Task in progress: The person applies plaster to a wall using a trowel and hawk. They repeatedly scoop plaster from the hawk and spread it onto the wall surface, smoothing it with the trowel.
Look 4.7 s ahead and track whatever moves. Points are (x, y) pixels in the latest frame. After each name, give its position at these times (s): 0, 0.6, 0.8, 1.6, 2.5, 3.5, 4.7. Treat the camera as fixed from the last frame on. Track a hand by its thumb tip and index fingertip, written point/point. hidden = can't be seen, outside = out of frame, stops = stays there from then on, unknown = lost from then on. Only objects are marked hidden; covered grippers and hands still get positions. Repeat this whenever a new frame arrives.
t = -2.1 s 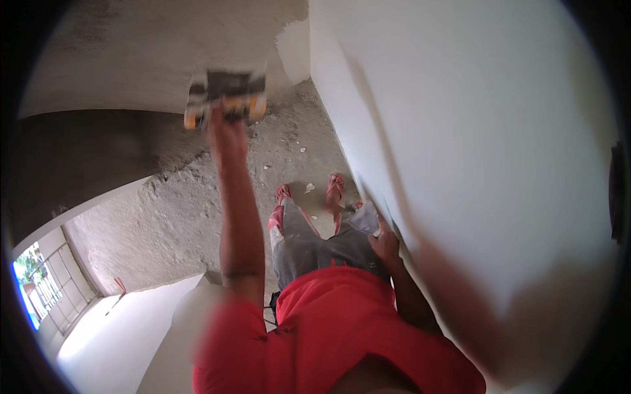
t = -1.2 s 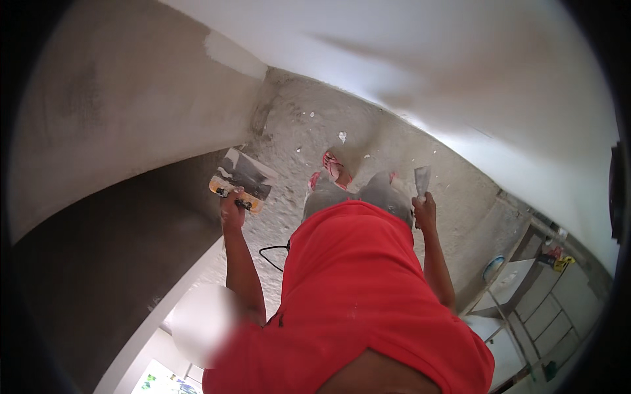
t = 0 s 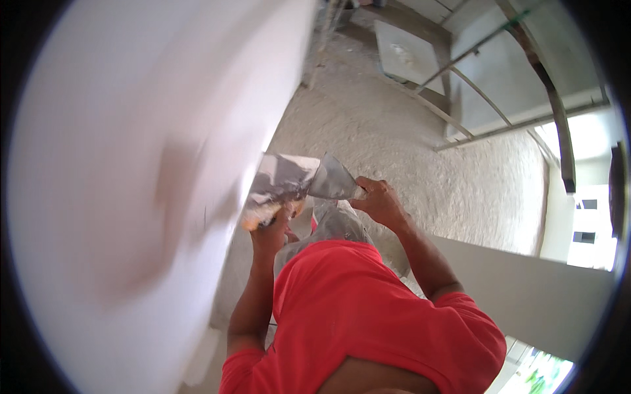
wide plastering blade with yellow and black grip: (279, 187) (343, 120) (355, 90) (362, 43) (379, 52) (374, 54) (371, 50)
triangular metal putty knife: (335, 181) (379, 126) (408, 116) (383, 101) (385, 104) (389, 109) (387, 104)
left hand: (285, 205)/(280, 198) (337, 132)/(344, 113) (347, 97)/(355, 86) (361, 43)/(364, 43) (379, 53)/(382, 56) (374, 57)/(378, 57) (373, 54)/(376, 54)
right hand: (353, 202)/(358, 185) (385, 147)/(390, 138) (409, 131)/(414, 129) (378, 99)/(383, 102) (382, 102)/(388, 104) stops

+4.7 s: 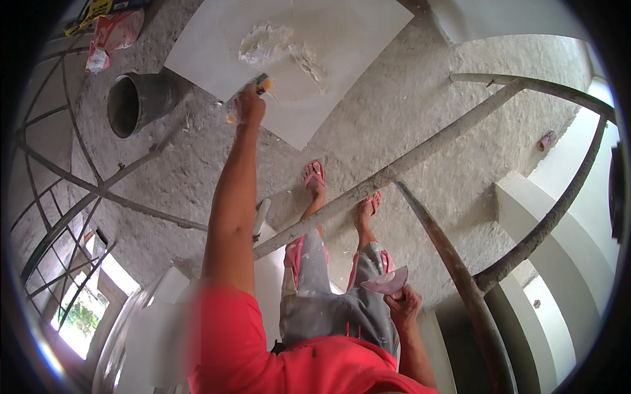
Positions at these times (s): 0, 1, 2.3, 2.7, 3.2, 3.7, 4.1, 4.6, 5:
wide plastering blade with yellow and black grip: (246, 94) (262, 96) (243, 330) (308, 352) (359, 370) (353, 391) outside stops
triangular metal putty knife: (387, 283) (359, 208) (301, 284) (313, 352) (297, 367) (317, 392) (330, 390) (326, 391) (316, 347)
left hand: (256, 95)/(257, 83) (254, 106)/(249, 94) (263, 339)/(246, 337) (324, 356)/(315, 355) (367, 373)/(365, 370) (365, 393)/(365, 389) outside outside outside
right hand: (388, 294)/(398, 298) (363, 231)/(373, 225) (324, 293)/(324, 285) (323, 354)/(318, 349) (312, 369)/(304, 366) (324, 389)/(320, 387) (333, 385)/(332, 384) (329, 386)/(326, 393) (305, 343)/(306, 345)

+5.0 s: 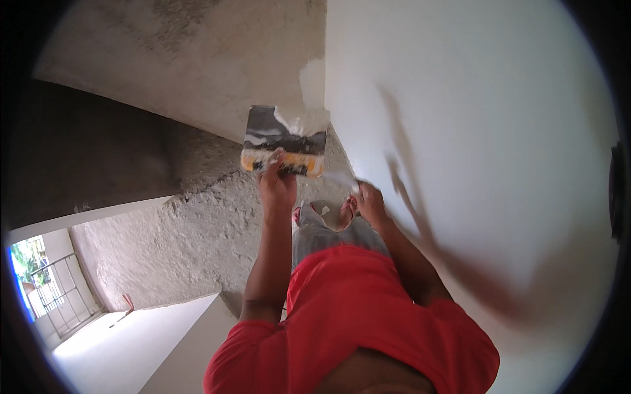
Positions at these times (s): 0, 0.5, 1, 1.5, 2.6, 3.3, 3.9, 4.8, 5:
wide plastering blade with yellow and black grip: (285, 140) (297, 130) (305, 128) (306, 119) outside (336, 156) (317, 99) (321, 175) (331, 176)
triangular metal putty knife: (341, 180) (373, 335) (370, 354) (367, 346) (358, 311) (375, 351) (371, 335) (376, 340) (379, 345)
left hand: (279, 156)/(277, 147) (299, 139)/(293, 131) (304, 132)/(301, 130) (303, 120)/(300, 117) outside (329, 154)/(331, 153) (302, 90)/(310, 92) (316, 171)/(317, 169) (326, 173)/(327, 173)
right hand: (356, 191)/(354, 182) (378, 349)/(380, 347) (373, 366)/(378, 360) (370, 359)/(374, 354) (362, 326)/(365, 319) (376, 363)/(380, 364) (372, 347)/(377, 347) (377, 352)/(382, 352) (379, 357)/(383, 357)

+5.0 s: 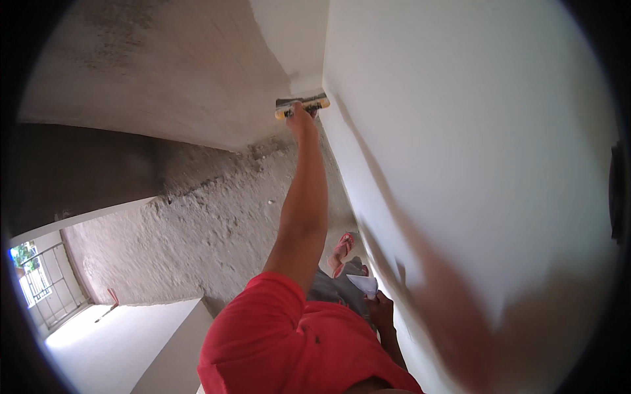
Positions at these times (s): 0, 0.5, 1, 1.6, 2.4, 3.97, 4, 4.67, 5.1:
wide plastering blade with yellow and black grip: (302, 104) (301, 69) (309, 111) (304, 64) outside outside outside (154, 85) (217, 202)
triangular metal putty knife: (365, 285) (369, 287) (370, 289) (367, 282) (364, 274) (367, 275) (367, 276) (375, 271) (320, 236)
left hand: (296, 101)/(298, 103) (292, 63)/(296, 66) (303, 106)/(306, 110) (297, 60)/(304, 62) outside outside outside (136, 95)/(134, 68) (217, 232)/(214, 219)
right hand: (366, 298)/(370, 299) (371, 301)/(375, 301) (370, 301)/(377, 306) (368, 297)/(374, 300) (368, 291)/(369, 288) (372, 294)/(375, 288) (372, 294)/(375, 288) (373, 297)/(382, 292) (329, 280)/(347, 267)

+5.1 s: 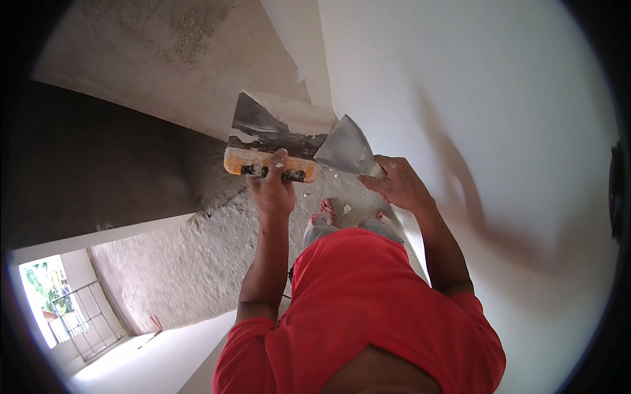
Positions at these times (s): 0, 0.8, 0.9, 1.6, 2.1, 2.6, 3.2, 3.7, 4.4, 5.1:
wide plastering blade with yellow and black grip: (278, 136) (290, 154) (294, 147) hidden outside hidden outside outside outside outside
triangular metal putty knife: (348, 151) (315, 92) (306, 96) (360, 185) (359, 187) (354, 195) (373, 200) (374, 201) (374, 206) (384, 211)
right hand: (361, 180)/(372, 174) (314, 121)/(317, 102) (310, 125)/(314, 98) (366, 204)/(369, 192) (364, 206)/(367, 197) (359, 214)/(363, 209) (377, 221)/(383, 220) (378, 223)/(381, 218) (378, 226)/(382, 224) (385, 225)/(390, 224)

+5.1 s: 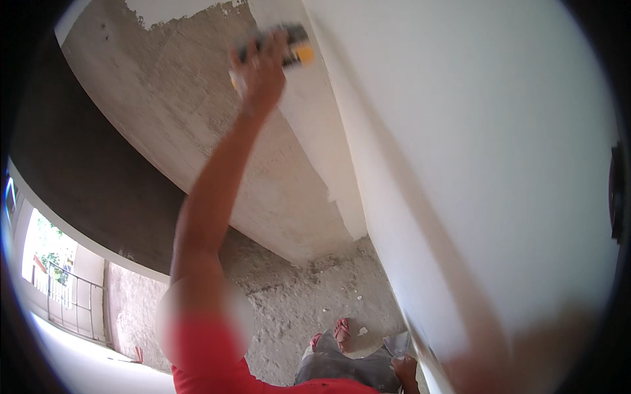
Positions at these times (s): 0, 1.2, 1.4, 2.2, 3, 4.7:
wide plastering blade with yellow and black grip: (271, 53) (301, 112) (238, 6) (244, 18) (256, 3) hidden
triangular metal putty knife: (397, 346) (396, 359) (394, 363) (394, 369) (394, 367) (372, 319)
left hand: (272, 63)/(281, 35) (299, 122)/(309, 97) (236, 10)/outside (247, 26)/outside (253, 15)/outside (294, 104)/(295, 82)
right hand: (394, 360)/(400, 359) (395, 375)/(399, 371) (399, 375)/(398, 371) (392, 382)/(391, 384) (393, 385)/(393, 380) (370, 332)/(379, 332)

